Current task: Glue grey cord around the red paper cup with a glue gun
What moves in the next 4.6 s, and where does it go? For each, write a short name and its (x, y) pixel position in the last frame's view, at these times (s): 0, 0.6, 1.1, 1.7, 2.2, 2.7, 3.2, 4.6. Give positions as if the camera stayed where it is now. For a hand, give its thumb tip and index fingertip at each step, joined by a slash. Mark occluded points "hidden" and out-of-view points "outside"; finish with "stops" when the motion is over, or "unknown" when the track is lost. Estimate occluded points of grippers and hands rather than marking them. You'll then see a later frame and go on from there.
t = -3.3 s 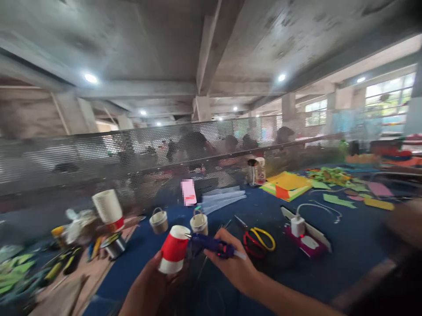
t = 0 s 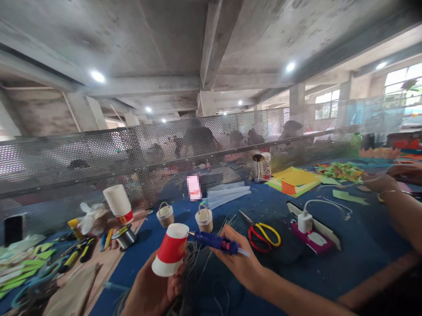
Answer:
red paper cup: (171, 249) (171, 250) (170, 251) (173, 237) (175, 238) (174, 237) (174, 237) (172, 247)
blue glue gun: (217, 242) (216, 244) (216, 244) (225, 227) (229, 228) (228, 233) (232, 232) (232, 232)
grey cord: (189, 268) (189, 268) (189, 268) (189, 268) (189, 268) (189, 268) (189, 268) (195, 259)
left hand: (171, 250)/(185, 253) (171, 250)/(186, 253) (170, 252)/(185, 253) (167, 245)/(174, 233) (168, 246)/(174, 234) (167, 244)/(172, 232) (168, 245)/(173, 238) (167, 252)/(178, 240)
right hand: (216, 249)/(223, 249) (216, 250)/(222, 250) (216, 250)/(223, 250) (235, 239)/(227, 224) (238, 235)/(234, 224) (236, 238)/(234, 223) (196, 255)/(195, 251) (202, 232)/(198, 231)

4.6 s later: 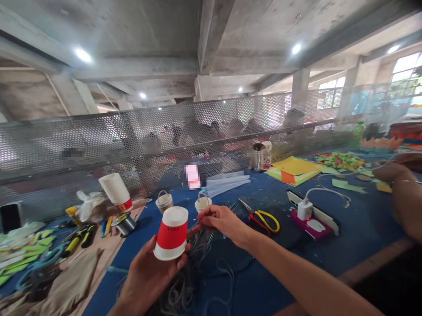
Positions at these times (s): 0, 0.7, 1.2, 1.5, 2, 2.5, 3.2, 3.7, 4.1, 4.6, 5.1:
red paper cup: (172, 233) (169, 230) (172, 229) (173, 229) (185, 257) (184, 244) (182, 259) (166, 238) (161, 227) (162, 229) (159, 226)
grey cord: (196, 251) (189, 271) (188, 279) (186, 284) (198, 284) (199, 282) (203, 272) (190, 266) (194, 267) (186, 280) (187, 277)
left hand: (166, 238)/(178, 228) (159, 235)/(177, 222) (165, 236)/(178, 223) (165, 235)/(178, 223) (174, 252)/(193, 251) (175, 243)/(191, 227) (174, 253)/(195, 253) (157, 241)/(177, 231) (152, 233)/(168, 225) (149, 233)/(169, 224) (147, 231)/(165, 218)
right hand: (202, 219)/(198, 219) (209, 264)/(205, 264) (214, 310)/(216, 298) (217, 273)/(217, 272) (207, 240)/(210, 238) (220, 315)/(223, 298) (209, 245)/(216, 245) (224, 220)/(223, 222) (231, 215)/(227, 216) (226, 249)/(218, 246) (231, 291)/(214, 271)

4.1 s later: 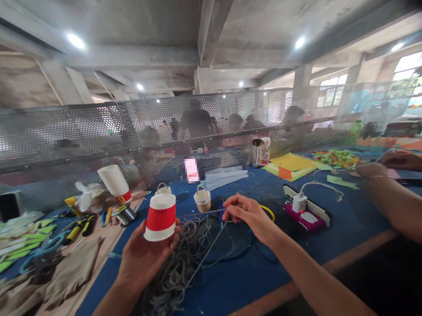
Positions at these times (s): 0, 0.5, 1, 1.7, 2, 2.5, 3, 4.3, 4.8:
red paper cup: (161, 217) (162, 218) (159, 215) (156, 212) (181, 221) (184, 228) (186, 234) (167, 217) (185, 223)
grey cord: (195, 244) (192, 251) (190, 254) (193, 249) (198, 249) (203, 239) (209, 229) (196, 241) (203, 241)
left hand: (152, 222)/(167, 214) (149, 221)/(169, 214) (147, 220)/(164, 208) (147, 220)/(163, 205) (172, 225)/(181, 219) (179, 230)/(178, 218) (177, 231)/(181, 219) (157, 227)/(153, 229) (186, 223)/(185, 220)
right hand: (228, 206)/(225, 207) (224, 236)/(215, 233) (227, 273)/(212, 256) (237, 259)/(235, 247) (236, 228)/(239, 229) (215, 215)/(213, 217) (214, 211)/(212, 216) (232, 192)/(229, 198) (216, 217)/(215, 219)

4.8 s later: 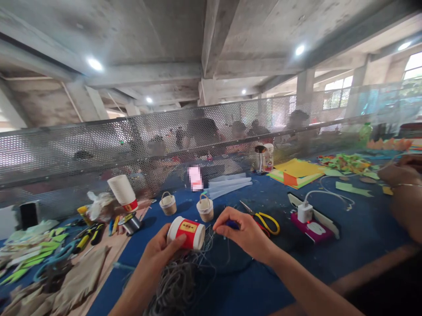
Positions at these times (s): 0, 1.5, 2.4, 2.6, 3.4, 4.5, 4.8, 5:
red paper cup: (187, 233) (196, 238) (193, 237) (195, 238) stops
grey cord: (203, 253) (201, 260) (200, 257) (201, 258) (202, 262) stops
left hand: (187, 234)/(187, 230) (204, 242)/(200, 239) (198, 234)/(185, 220) (198, 236)/(195, 229) (207, 249)/(200, 236) (206, 247)/(201, 239) stops
right hand: (216, 228)/(215, 230) (211, 248)/(210, 246) (212, 238)/(211, 239) (213, 238)/(211, 238) (210, 241)/(210, 244) (213, 242)/(208, 246) stops

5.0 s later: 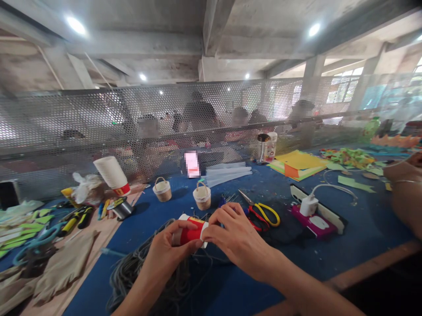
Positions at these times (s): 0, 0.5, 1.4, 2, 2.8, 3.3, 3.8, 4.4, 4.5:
right hand: (211, 234)/(204, 240) (210, 235)/(204, 241) (209, 237)/(205, 241) (207, 238)/(204, 242) (207, 238)/(206, 241) (207, 238)/(205, 242) (211, 230)/(211, 232) stops

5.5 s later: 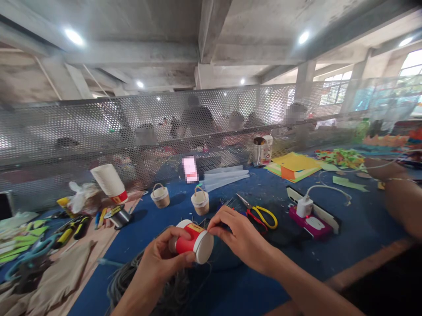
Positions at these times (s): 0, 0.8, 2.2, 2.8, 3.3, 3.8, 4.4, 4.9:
left hand: (196, 252)/(188, 240) (197, 254)/(189, 242) (187, 244)/(182, 234) (195, 252)/(189, 240) (193, 251)/(187, 239) (190, 244)/(183, 235) (188, 241)/(181, 231) (189, 238)/(181, 230)

